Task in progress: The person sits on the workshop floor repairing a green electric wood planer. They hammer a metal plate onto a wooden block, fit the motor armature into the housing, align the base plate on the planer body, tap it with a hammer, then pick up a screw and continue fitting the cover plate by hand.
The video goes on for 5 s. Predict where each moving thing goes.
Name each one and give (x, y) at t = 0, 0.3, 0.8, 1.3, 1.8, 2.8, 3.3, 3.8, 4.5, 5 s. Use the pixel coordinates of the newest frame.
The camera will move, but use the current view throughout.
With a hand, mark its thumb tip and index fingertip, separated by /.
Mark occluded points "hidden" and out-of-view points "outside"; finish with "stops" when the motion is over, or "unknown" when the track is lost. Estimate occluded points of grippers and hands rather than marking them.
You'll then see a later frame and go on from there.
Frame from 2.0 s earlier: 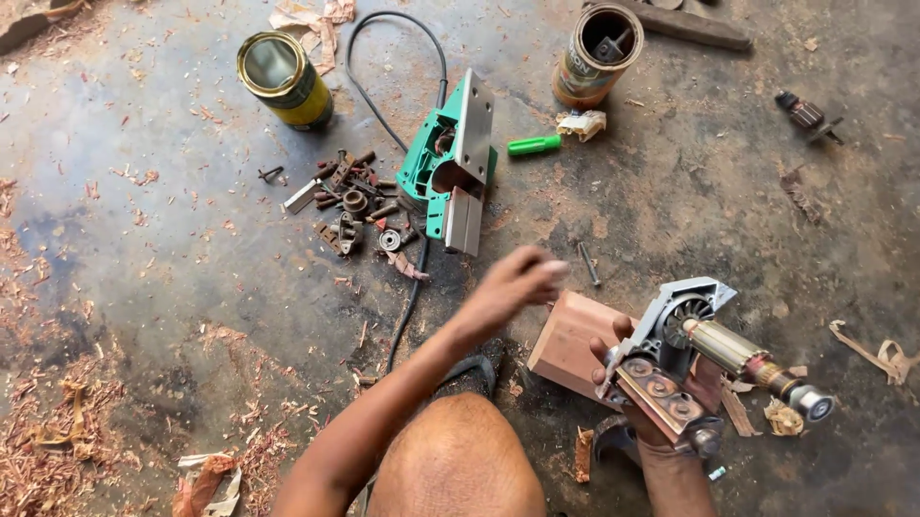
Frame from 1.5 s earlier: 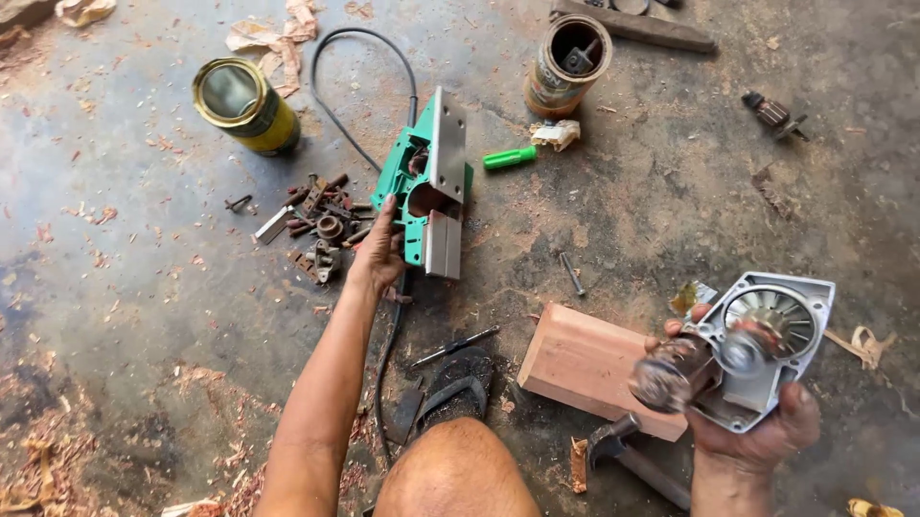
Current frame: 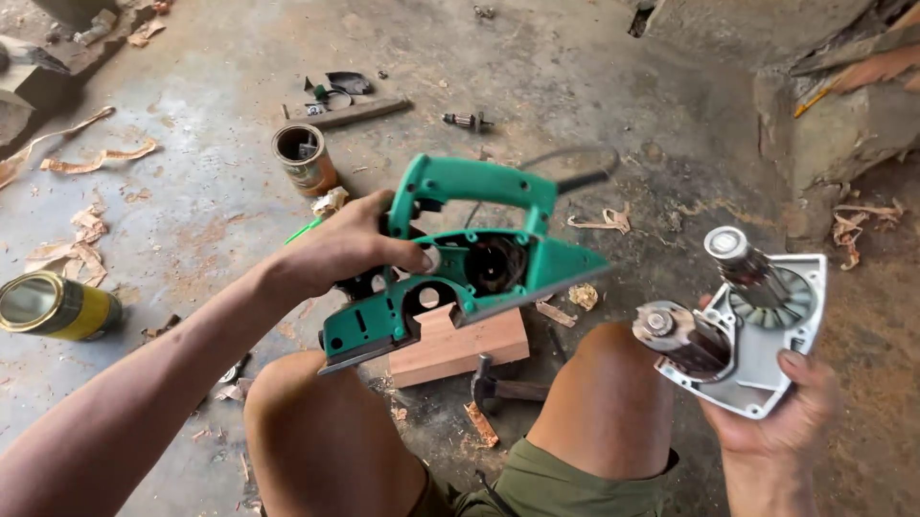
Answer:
green electric planer body: (460, 266) (507, 313) (535, 375) (533, 388) (563, 418) (549, 438) (550, 443) (557, 451) (519, 365) (535, 365)
grey cover plate with motor armature and cutter drum: (745, 333) (797, 387) (811, 416) (800, 409) (834, 420) (796, 379) (803, 405) (812, 395) (777, 380) (733, 368)
left hand: (420, 259)/(424, 218) (477, 303)/(468, 270) (496, 372)/(489, 298) (492, 398)/(480, 317) (506, 450)/(510, 384) (510, 491)/(529, 426) (505, 495)/(526, 428) (499, 485)/(512, 407) (496, 363)/(495, 317) (508, 364)/(499, 310)
right hand: (782, 355)/(759, 293) (866, 416)/(807, 337) (855, 403)/(799, 364) (861, 411)/(787, 363) (901, 423)/(845, 359) (882, 406)/(787, 324) (887, 442)/(807, 357) (899, 422)/(783, 345) (846, 404)/(767, 350) (803, 396)/(741, 334)

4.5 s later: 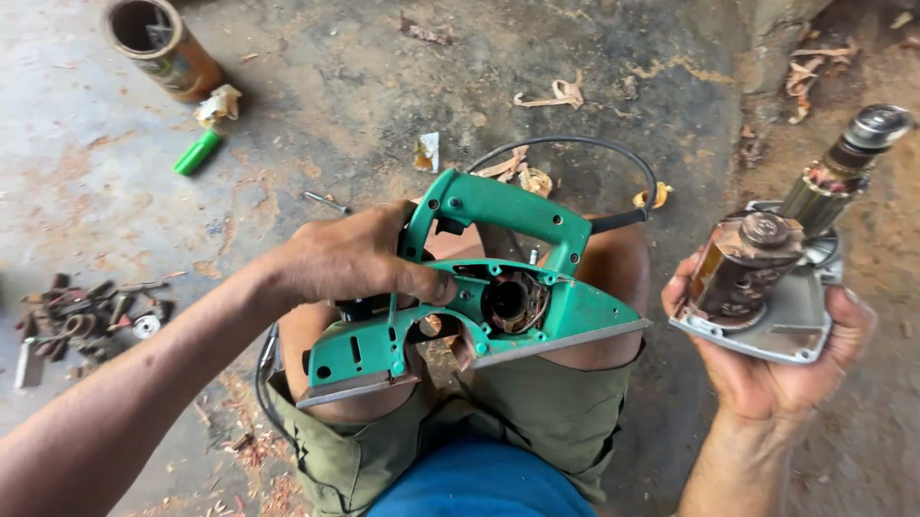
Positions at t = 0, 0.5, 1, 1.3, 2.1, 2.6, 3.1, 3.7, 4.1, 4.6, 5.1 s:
green electric planer body: (477, 294) (498, 296) (528, 324) (528, 324) (528, 324) (504, 324) (499, 335) (469, 306) (472, 288) (452, 292) (476, 279)
grey cover plate with motor armature and cutter drum: (773, 273) (733, 268) (699, 233) (780, 167) (741, 46) (517, 224) (504, 263) (489, 273) (485, 278) (468, 280) (470, 281)
left hand: (449, 298)/(440, 232) (465, 301)/(445, 227) (641, 327)/(623, 190) (697, 181)/(639, 134) (567, 5)/(608, 32) (490, 359)/(471, 297) (478, 361)/(461, 294) (462, 355)/(450, 294) (441, 363)/(439, 301) (436, 388)/(392, 256) (445, 365)/(388, 238)
right hand: (853, 295)/(764, 239) (823, 300)/(740, 223) (760, 254)/(682, 191) outside/(717, 163) (687, 129)/outside (584, 297)/(472, 127) (539, 309)/(444, 191) (520, 315)/(428, 214) (512, 319)/(426, 229) (512, 318)/(418, 234) (492, 334)/(424, 242)

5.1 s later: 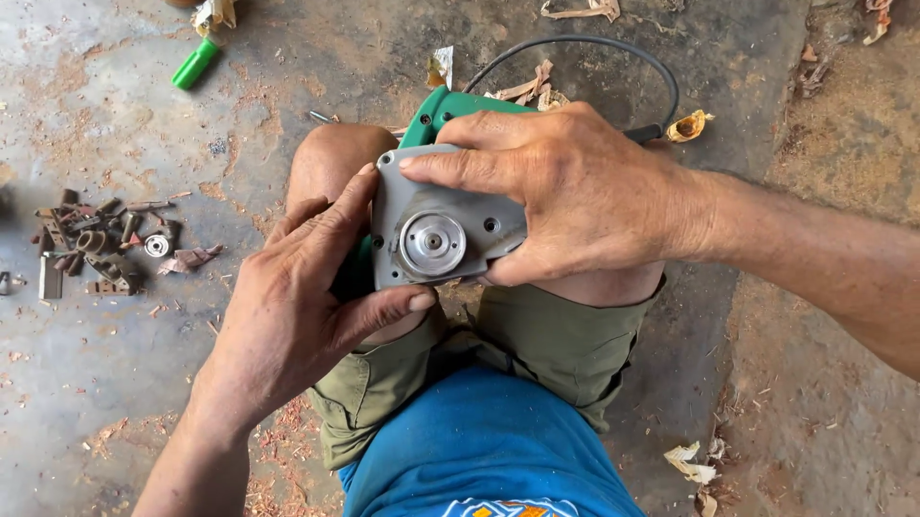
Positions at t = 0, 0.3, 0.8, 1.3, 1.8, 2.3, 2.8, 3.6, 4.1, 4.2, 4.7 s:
green electric planer body: (460, 215) (448, 218) (446, 217) (453, 210) (475, 213) (476, 235) (465, 264) (492, 273) (484, 283) (484, 287) (479, 290)
grey cover plate with motor armature and cutter drum: (457, 218) (456, 219) (457, 223) (471, 196) (478, 208) (481, 198) (475, 173) (496, 213) (484, 218) (484, 227) (480, 232)
left hand: (425, 309)/(367, 163) (424, 308)/(363, 172) (413, 307)/(366, 206) (413, 301)/(372, 162) (416, 305)/(365, 164) (423, 298)/(377, 157) (415, 288)/(401, 154) (431, 322)/(421, 196) (427, 316)/(415, 207) (427, 316)/(406, 202) (436, 327)/(394, 196)
right hand: (482, 278)/(402, 168) (493, 282)/(405, 172) (494, 296)/(406, 179) (548, 276)/(478, 115) (539, 259)/(479, 162) (540, 268)/(483, 163) (559, 321)/(503, 185) (578, 308)/(563, 177) (502, 307)/(419, 170) (503, 317)/(417, 184) (467, 310)/(419, 184)

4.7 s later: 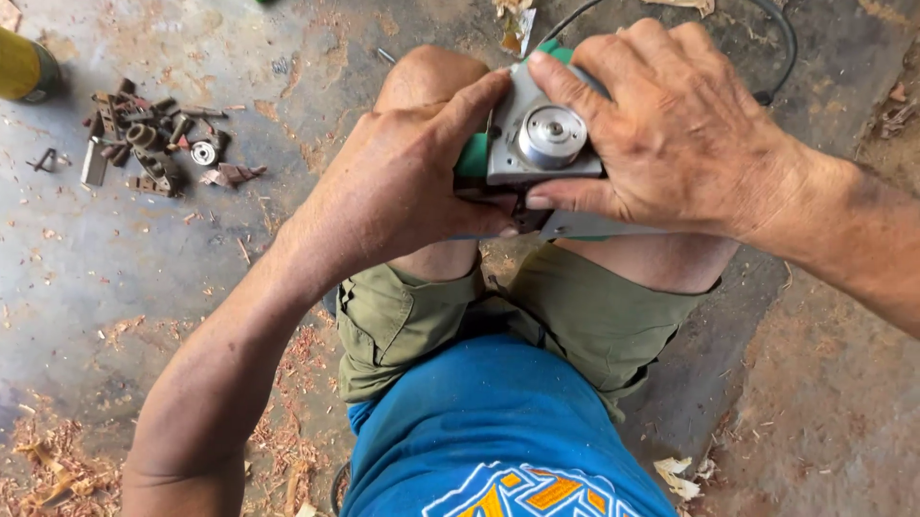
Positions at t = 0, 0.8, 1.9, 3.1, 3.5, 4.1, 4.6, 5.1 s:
green electric planer body: (568, 187) (563, 173) (602, 131) (522, 123) (539, 128) (549, 142) (547, 142) (554, 145)
grey cover plate with motor armature and cutter drum: (578, 132) (571, 149) (660, 59) (585, 100) (593, 109) (597, 124) (598, 123) (590, 137)
left hand: (502, 232)/(502, 79) (450, 241)/(411, 129) (512, 88)/(491, 38) (455, 193)/(439, 88) (461, 203)/(443, 97) (467, 208)/(450, 103) (466, 205)/(447, 103) (465, 215)/(447, 106)
right hand: (540, 216)/(531, 69) (620, 192)/(582, 40) (591, 154)/outside (567, 205)/(513, 45) (569, 223)/(524, 33) (598, 197)/(550, 33) (615, 201)/(554, 33) (554, 114)/outside

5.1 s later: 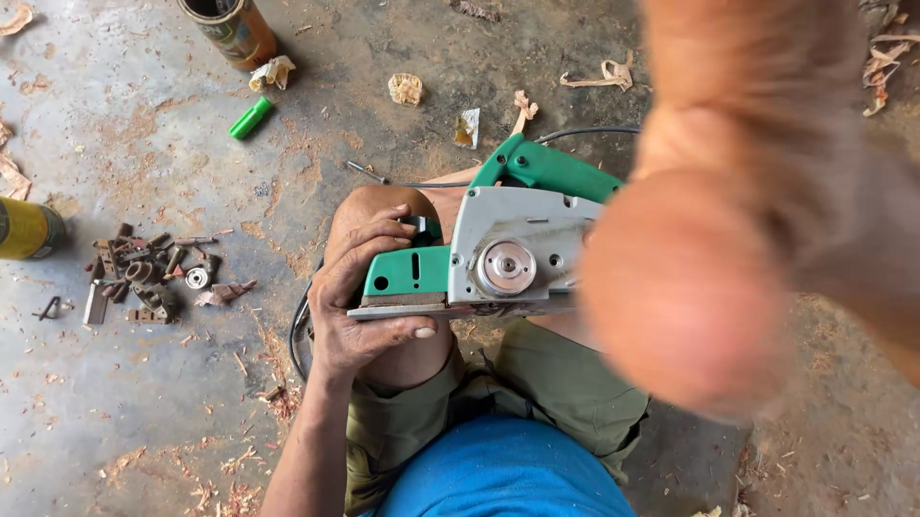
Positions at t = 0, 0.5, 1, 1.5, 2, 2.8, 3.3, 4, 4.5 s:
green electric planer body: (503, 256) (521, 250) (526, 264) (518, 263) (523, 259) (523, 271) (523, 260) (527, 240) (534, 242)
grey cover plate with motor armature and cutter drum: (532, 244) (546, 231) (546, 201) (504, 189) (535, 201) (538, 208) (542, 186) (543, 193) (553, 193)
left hand: (437, 329)/(406, 239) (438, 319)/(410, 235) (433, 266)/(404, 198) (409, 233)/(407, 197) (423, 275)/(405, 219) (433, 282)/(409, 221) (422, 245)/(400, 197) (422, 253)/(412, 183) (434, 263)/(416, 187)
right hand: (465, 308)/(398, 35) (415, 262)/(353, 70) (455, 147)/(418, 117) (496, 214)/(462, 138) (651, 309)/(664, 219) (587, 312)/(602, 253) (595, 299)/(615, 236) (596, 290)/(598, 266) (605, 258)/(603, 236)

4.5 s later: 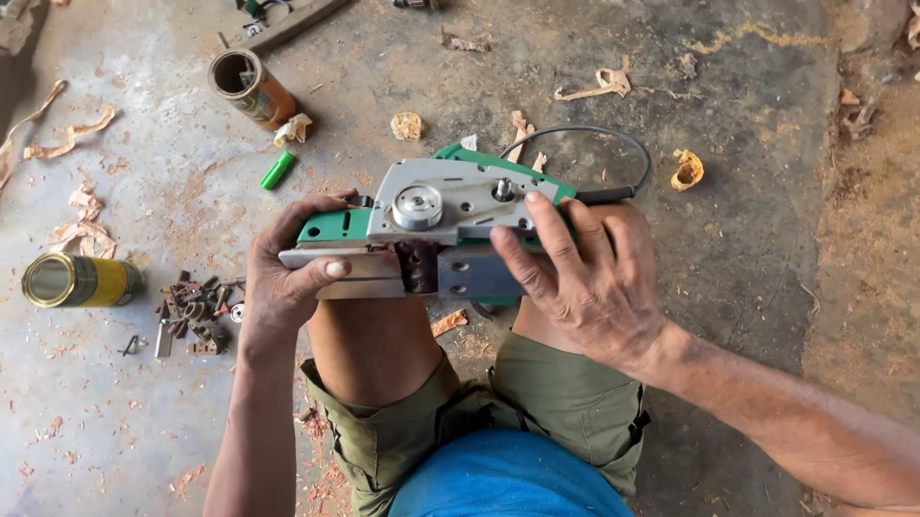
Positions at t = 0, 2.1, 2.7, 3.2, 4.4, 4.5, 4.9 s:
green electric planer body: (448, 247) hidden (504, 183) (461, 199) (451, 201) (450, 198) (455, 194)
grey cover plate with motor armature and cutter drum: (460, 201) hidden (476, 211) (465, 205) (448, 206) (447, 203) (450, 196)
claw hammer with wooden handle: hidden hidden (677, 229) (772, 172) (587, 99) (564, 125) (535, 133)
left hand: (349, 272)/(343, 208) (462, 216)/(510, 145) (450, 270)/(472, 138) (459, 274)/(458, 147) (417, 272)/(407, 143) stops
right hand: (534, 259)/(497, 235) (610, 250)/(633, 226) (597, 261)/(612, 236) (651, 175)/(702, 93) (577, 96)/(579, 82) (595, 89)/(572, 89) (526, 135)/(524, 133)

